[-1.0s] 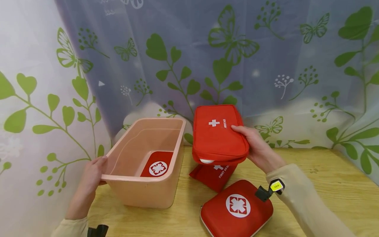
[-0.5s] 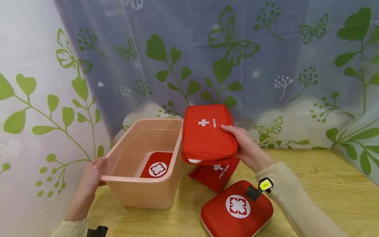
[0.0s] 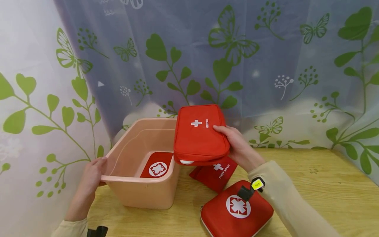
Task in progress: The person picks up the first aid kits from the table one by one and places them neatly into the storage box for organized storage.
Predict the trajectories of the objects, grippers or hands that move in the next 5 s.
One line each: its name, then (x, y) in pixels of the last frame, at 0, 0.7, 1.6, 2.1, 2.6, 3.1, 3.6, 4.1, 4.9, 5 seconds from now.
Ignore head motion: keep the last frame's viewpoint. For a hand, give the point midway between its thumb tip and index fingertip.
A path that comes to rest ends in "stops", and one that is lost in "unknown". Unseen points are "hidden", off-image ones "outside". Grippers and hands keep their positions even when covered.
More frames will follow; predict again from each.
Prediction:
red soft zippered first aid bag: (201, 134) (188, 133) (175, 134) (165, 137) (157, 145) (153, 158) stops
right hand: (212, 125) (201, 124) (189, 125) (179, 127) (168, 131) (166, 139) (170, 142) (184, 145) (207, 162) (209, 166)

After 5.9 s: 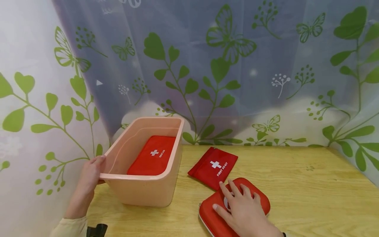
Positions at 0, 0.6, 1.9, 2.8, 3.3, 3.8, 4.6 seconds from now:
red hard first aid case with round emblem: (235, 208) (235, 208) (239, 207) (240, 208) (244, 207) stops
right hand: (215, 192) (217, 199) (220, 195) (220, 201) (225, 201) (230, 200) (247, 184)

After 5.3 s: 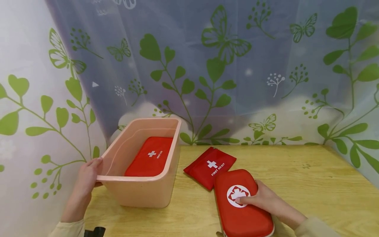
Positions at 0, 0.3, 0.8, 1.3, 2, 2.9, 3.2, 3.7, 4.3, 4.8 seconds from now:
red hard first aid case with round emblem: (243, 203) (246, 202) (249, 201) (247, 193) (245, 179) (234, 157) (232, 153) (228, 145) (217, 138) (204, 136)
right hand: (240, 187) (240, 189) (245, 184) (245, 176) (244, 163) (238, 143) (236, 138) (235, 130) (223, 125) (212, 124)

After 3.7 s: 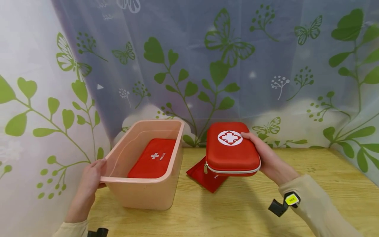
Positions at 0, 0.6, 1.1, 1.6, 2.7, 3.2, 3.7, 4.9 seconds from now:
red hard first aid case with round emblem: (232, 147) (220, 140) (207, 138) (194, 138) (173, 136) (165, 138) (157, 144) (152, 159)
right hand: (238, 133) (226, 127) (215, 126) (203, 125) (184, 125) (176, 126) (169, 127) (173, 146)

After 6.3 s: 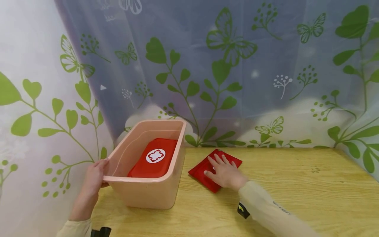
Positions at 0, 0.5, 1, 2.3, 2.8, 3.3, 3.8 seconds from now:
flat red first aid pouch: (216, 170) (216, 169) (220, 171) (236, 176) (235, 174) (238, 174) (239, 172)
right hand: (206, 163) (205, 169) (210, 172) (233, 169) (237, 166) (238, 170) (240, 169)

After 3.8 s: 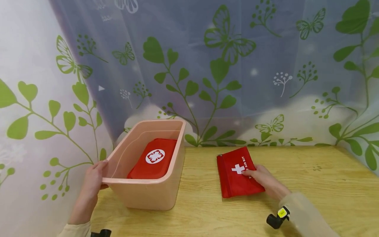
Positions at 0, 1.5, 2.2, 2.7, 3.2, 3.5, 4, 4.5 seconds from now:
flat red first aid pouch: (239, 172) (227, 147) (218, 137) (205, 134) (195, 135) (189, 136) (180, 136) (174, 137)
right hand: (240, 168) (233, 142) (226, 132) (214, 129) (205, 130) (200, 131) (190, 131) (185, 131)

